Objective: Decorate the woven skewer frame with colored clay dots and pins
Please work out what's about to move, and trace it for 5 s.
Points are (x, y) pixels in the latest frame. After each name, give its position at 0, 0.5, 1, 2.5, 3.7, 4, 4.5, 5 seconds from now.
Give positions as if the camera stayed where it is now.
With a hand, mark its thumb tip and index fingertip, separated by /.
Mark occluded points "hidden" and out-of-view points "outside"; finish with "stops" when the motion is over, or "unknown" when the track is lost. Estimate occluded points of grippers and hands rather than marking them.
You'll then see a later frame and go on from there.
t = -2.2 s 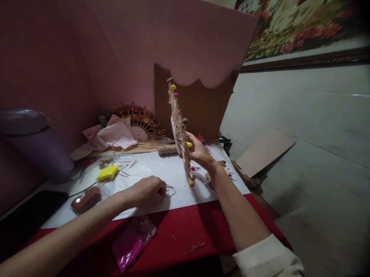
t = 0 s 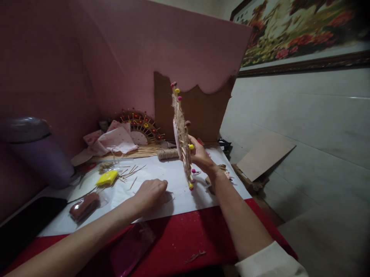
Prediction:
woven fan-shaped skewer frame with clay dots: (182, 138) (186, 140) (185, 141) (183, 141) (150, 184) (150, 191) (153, 184) (161, 185)
thin wooden toothpick: hidden hidden hidden (136, 172) (105, 154) (106, 156) (121, 159) hidden
left hand: (162, 193)/(162, 193) (153, 186)/(155, 186) (137, 198)/(136, 197) (129, 181)/(131, 183) (102, 158)/(107, 156) (100, 160)/(107, 154) (115, 167)/(122, 161) (149, 177)/(153, 178)
right hand: (179, 156)/(181, 133) (180, 153)/(183, 132) (179, 155)/(180, 134) (181, 155)/(181, 134) (165, 182)/(155, 159) (167, 188)/(158, 166) (171, 178)/(160, 164) (186, 173)/(175, 168)

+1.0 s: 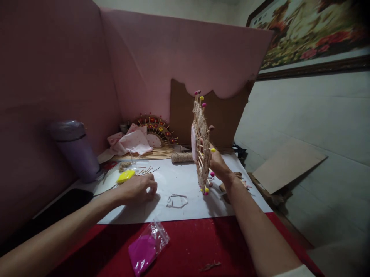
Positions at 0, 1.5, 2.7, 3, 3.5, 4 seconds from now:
woven fan-shaped skewer frame with clay dots: (201, 145) (198, 145) (165, 185) (164, 192) (167, 185) (175, 187)
thin wooden toothpick: hidden (151, 172) (125, 154) (127, 155) (139, 159) hidden
left hand: (153, 196)/(151, 196) (145, 180)/(146, 182) (123, 156)/(127, 155) (122, 159)/(127, 154) (135, 166)/(140, 161) (164, 178)/(167, 179)
right hand: (195, 158)/(195, 138) (196, 159)/(196, 138) (179, 184)/(170, 161) (181, 190)/(172, 168) (184, 181)/(174, 166) (200, 177)/(189, 171)

